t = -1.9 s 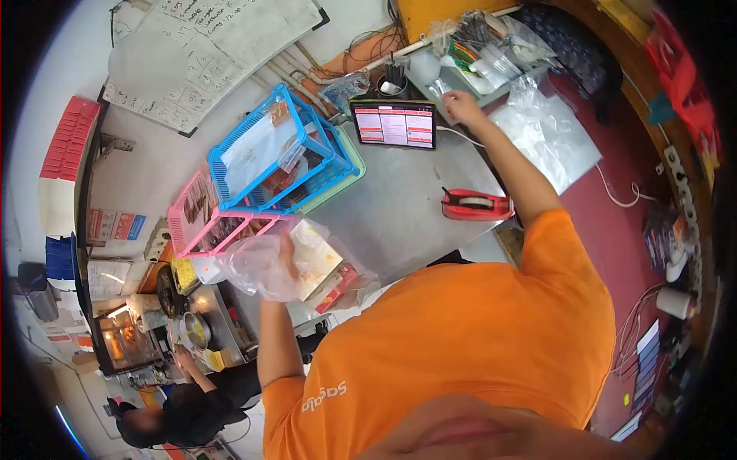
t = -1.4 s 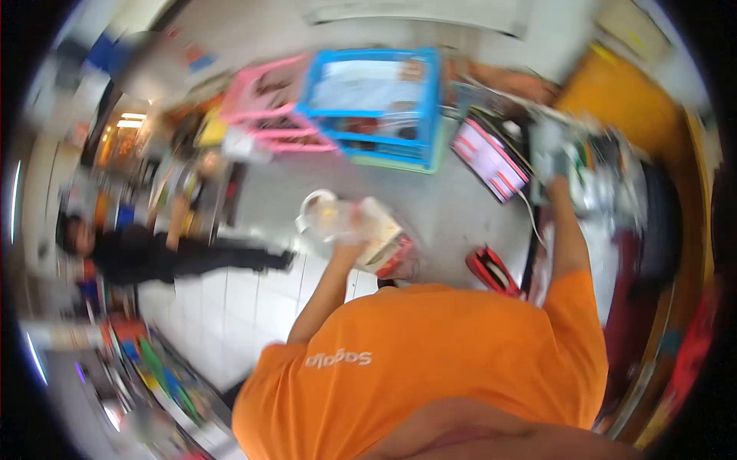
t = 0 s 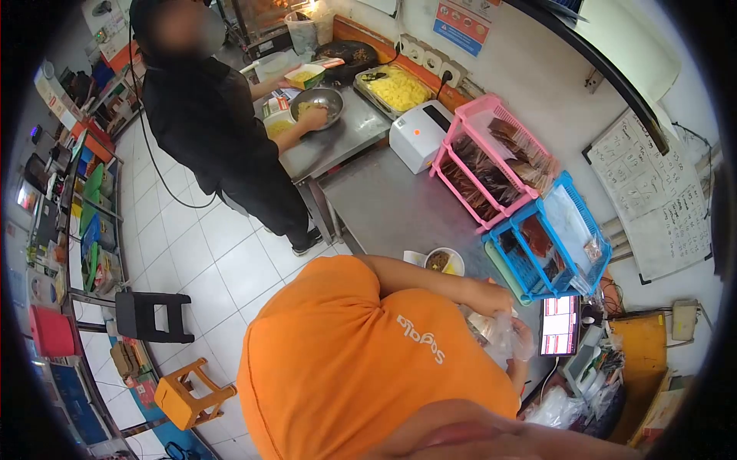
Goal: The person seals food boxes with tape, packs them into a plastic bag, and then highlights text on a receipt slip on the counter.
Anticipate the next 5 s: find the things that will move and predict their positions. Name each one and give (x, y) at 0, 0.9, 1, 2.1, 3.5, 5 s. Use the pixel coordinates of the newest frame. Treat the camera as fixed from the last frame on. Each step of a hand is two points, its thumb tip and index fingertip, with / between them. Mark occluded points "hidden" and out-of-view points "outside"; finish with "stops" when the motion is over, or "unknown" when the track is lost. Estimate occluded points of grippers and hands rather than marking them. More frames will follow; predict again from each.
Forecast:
clear plastic bag of red food boxes: (495, 330) (493, 316) (493, 316) (491, 315) (501, 326) (522, 362)
left hand: (496, 317)/(498, 318) (501, 312)/(501, 309) (503, 312)/(502, 311) (503, 309)/(503, 311) (512, 313)/(510, 314) (527, 353)/(526, 340)
right hand: (507, 326)/(504, 318) (496, 324)/(493, 326) (500, 326)/(498, 329) (500, 320)/(498, 324) (523, 365)/(520, 362) (515, 381)/(530, 366)

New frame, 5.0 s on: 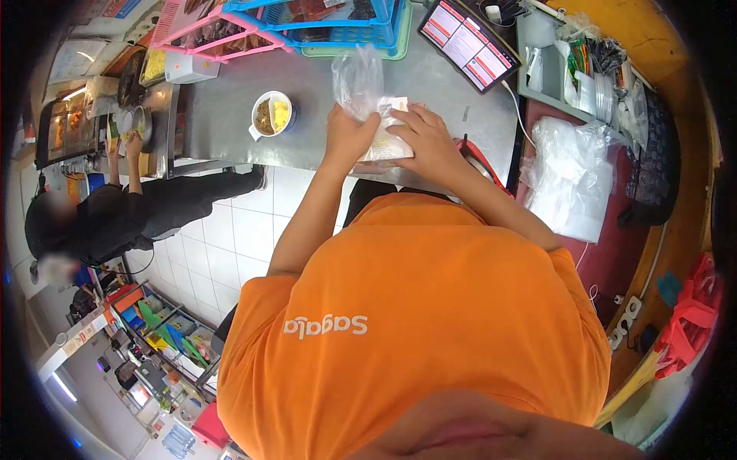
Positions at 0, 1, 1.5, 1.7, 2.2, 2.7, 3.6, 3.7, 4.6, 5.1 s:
left hand: (378, 116)/(368, 103) (383, 115)/(371, 103) (385, 117)/(372, 103) (385, 118)/(373, 104) (385, 118)/(375, 107) (381, 119)/(369, 103) (378, 100)/(363, 99) (377, 94)/(360, 99) (371, 55)/(358, 60) (374, 57)/(361, 64)
right hand: (397, 160)/(392, 130) (397, 163)/(398, 130) (397, 165)/(399, 137) (399, 166)/(401, 137) (400, 166)/(402, 140) (400, 166)/(398, 140) (392, 135)/(394, 122) (391, 128)/(394, 117) (386, 75)/(391, 70) (391, 81)/(394, 76)

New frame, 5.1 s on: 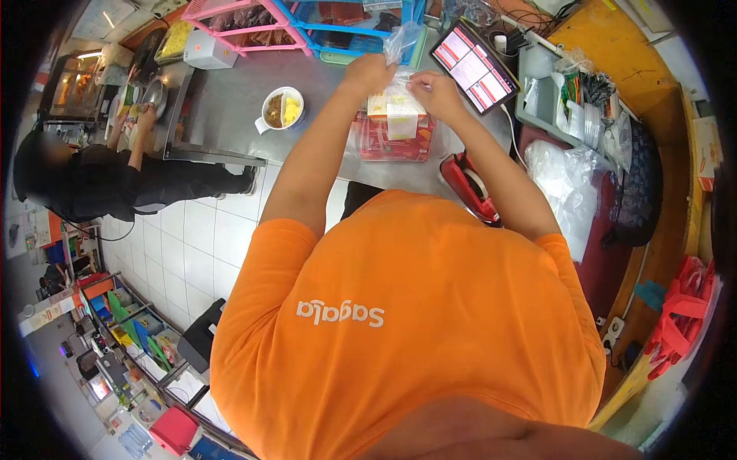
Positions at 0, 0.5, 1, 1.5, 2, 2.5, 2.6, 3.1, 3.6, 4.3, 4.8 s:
clear plastic bag of red food boxes: (395, 120) (395, 123) (396, 136) (399, 142) (451, 404) (481, 437) (484, 440) (482, 443) (484, 439) (482, 440) (476, 440)
short printed receipt: hidden hidden hidden hidden (505, 440) (505, 440) (505, 440) (505, 440) (505, 440) (481, 425) outside
left hand: (396, 64)/(382, 70) (397, 68)/(381, 75) (394, 90)/(381, 91) (383, 99)/(385, 91) (483, 366)/(472, 350) (518, 415)/(507, 413) (522, 419)/(511, 416) (518, 421)/(507, 417) (516, 419)/(505, 414) (517, 420)/(507, 414) (512, 422)/(517, 411)
right hand: (409, 86)/(412, 83) (412, 90)/(414, 86) (418, 134)/(420, 121) (421, 296)/(421, 292) (449, 370)/(451, 365) (443, 428)/(442, 425) (440, 430)/(439, 427) (440, 433)/(440, 435) (500, 438)/(501, 441) (474, 428)/(475, 425) outside

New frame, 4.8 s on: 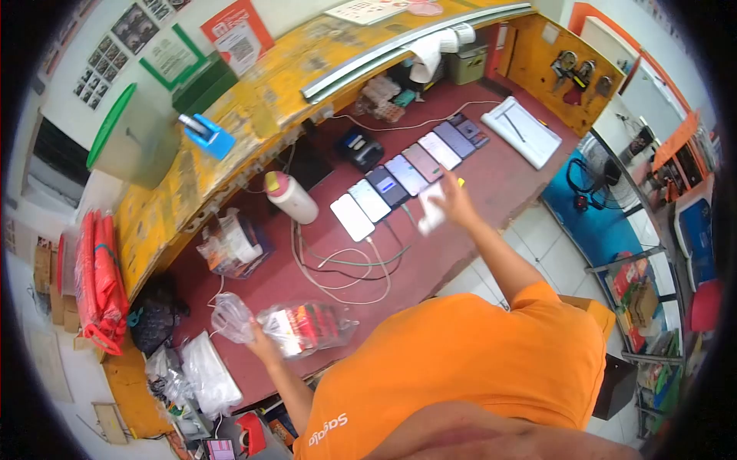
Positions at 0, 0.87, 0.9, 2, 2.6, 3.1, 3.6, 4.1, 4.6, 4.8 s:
short printed receipt: (431, 209) (477, 29) (477, 27) (473, 25) (465, 33) stops
curled order slip: (424, 59) (409, 54) (408, 53) (335, 99) stops
curled order slip: (447, 41) (447, 41) (447, 41) (447, 41) (386, 58) (358, 80) stops
curled order slip: (464, 34) (464, 34) (464, 34) (464, 34) (412, 52) (383, 67) stops
long printed receipt: hidden hidden hidden hidden hidden hidden outside outside (208, 458) outside
left hand: (253, 317)/(251, 313) (448, 58)/(430, 38) (446, 56)/(428, 36) (376, 76)/(349, 64) (409, 64)/(393, 52) (385, 71)/(368, 64) (395, 214)/(383, 209) (380, 298)/(370, 295) (219, 453)/(200, 456) outside
right hand: (434, 195)/(440, 171) (477, 26)/(478, 19) (477, 26)/(478, 18) (471, 33)/(465, 20) (418, 59)/(411, 47) (390, 68)/(380, 55) outside outside (215, 449)/outside outside

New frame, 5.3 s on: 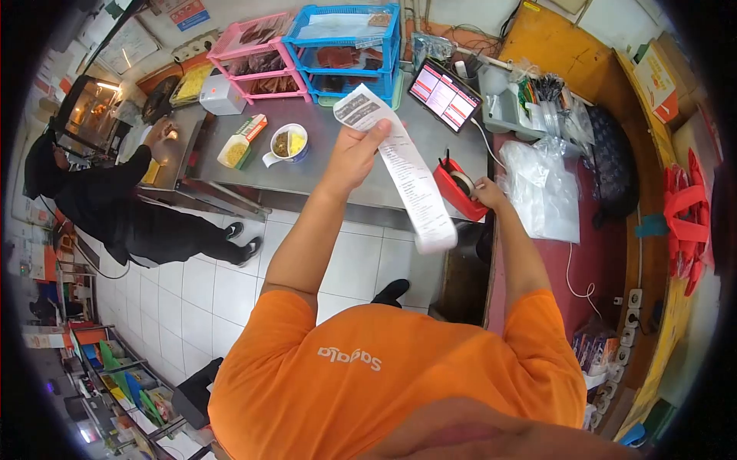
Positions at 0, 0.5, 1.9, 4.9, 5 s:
long printed receipt: (403, 163) (445, 167) (510, 437) hidden hidden
left hand: (381, 119)/(395, 118) (444, 113)/(453, 117) (522, 434)/(532, 441) outside/(573, 448) outside/(575, 449)
right hand: (472, 191)/(474, 189) (499, 208)/(503, 212) outside outside outside

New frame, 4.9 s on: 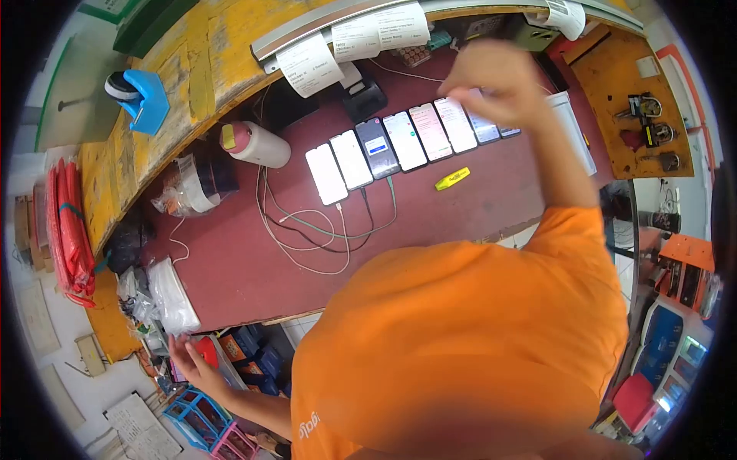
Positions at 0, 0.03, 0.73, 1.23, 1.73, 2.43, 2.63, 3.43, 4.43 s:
white receipt slip: (350, 76) (350, 76) (342, 72) (307, 293) (273, 290) (262, 292) (259, 293) (257, 295) hidden
yellow highlighter: (453, 178) (453, 178) (453, 178) (453, 178) (453, 178) (373, 205) (286, 262) (271, 286) (250, 301)
left hand: (186, 346)/(173, 335) (185, 343)/(171, 332) (227, 392)/(215, 388) (311, 303)/(271, 289) (280, 298)/(260, 288) (270, 305)/(250, 288) stops
right hand: (450, 86)/(447, 82) (434, 96)/(435, 94) (352, 73)/(363, 52) (303, 290)/(305, 284) (333, 206)/(335, 191) (370, 213)/(372, 201) (286, 258)/(290, 247) (273, 289)/(271, 265) (254, 299)/(254, 293)

